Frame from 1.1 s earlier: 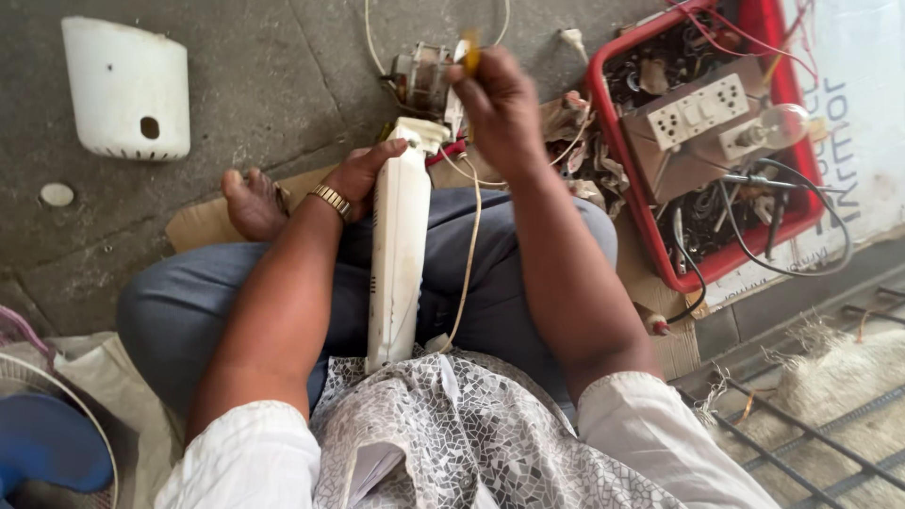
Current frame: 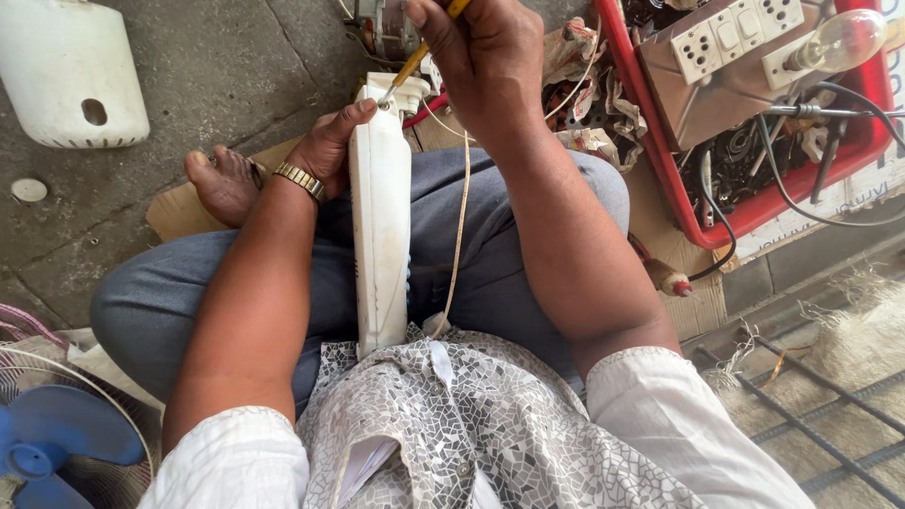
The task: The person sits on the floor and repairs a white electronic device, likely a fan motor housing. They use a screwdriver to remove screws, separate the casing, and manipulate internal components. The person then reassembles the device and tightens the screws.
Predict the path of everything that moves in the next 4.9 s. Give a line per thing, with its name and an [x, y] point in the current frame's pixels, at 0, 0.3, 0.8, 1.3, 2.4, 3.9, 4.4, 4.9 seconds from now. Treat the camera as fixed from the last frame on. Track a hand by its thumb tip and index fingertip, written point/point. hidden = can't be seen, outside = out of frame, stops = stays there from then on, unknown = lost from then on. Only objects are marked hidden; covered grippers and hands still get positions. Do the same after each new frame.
white plastic fan stand housing: [382, 219] [382, 218] [383, 218] [385, 211] [413, 173] [407, 186] [404, 189] [404, 193]
yellow-handled screwdriver: [421, 51] [455, 49] [388, 94] [388, 123] [428, 16] [428, 29] [428, 40] [419, 48]
left hand: [366, 101]/[392, 118] [368, 101]/[392, 119] [341, 92]/[360, 105] [369, 118]/[365, 107] [344, 32]/[365, 53] [367, 54]/[370, 53] [368, 63]/[370, 47] [358, 45]/[363, 60]
right hand: [415, 6]/[427, 11] outside/[463, 9] [356, 109]/[400, 97] [340, 141]/[383, 93] [420, 42]/[431, 43] [415, 50]/[423, 56] [414, 57]/[426, 60] [407, 66]/[418, 70]

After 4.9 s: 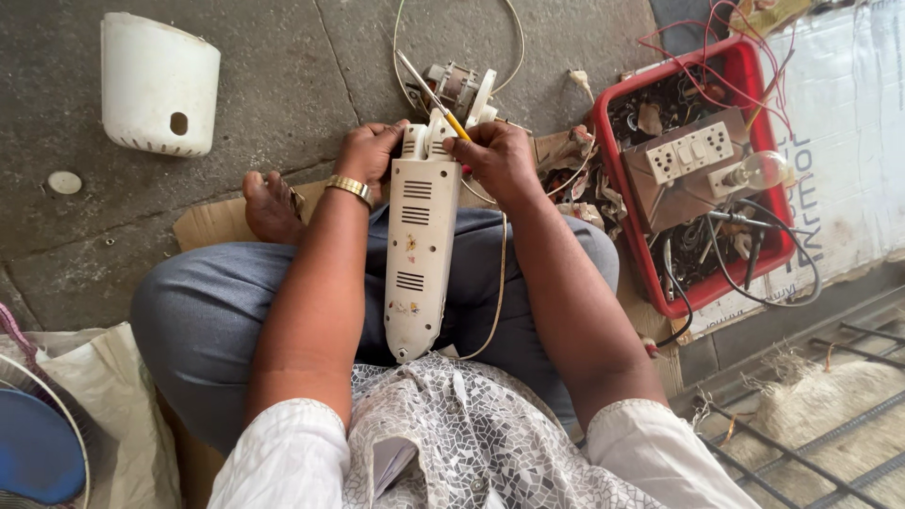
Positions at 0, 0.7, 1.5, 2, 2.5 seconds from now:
white plastic fan stand housing: [420, 243] [369, 253] [353, 251] [341, 251] [336, 252]
yellow-handled screwdriver: [460, 130] [519, 83] [502, 118] [492, 140] [491, 134]
left hand: [402, 121]/[402, 133] [353, 158]/[361, 157] [341, 160]/[349, 145] [326, 153]/[338, 142] [326, 158]/[338, 146]
right hand: [449, 141]/[454, 146] [512, 90]/[509, 97] unknown

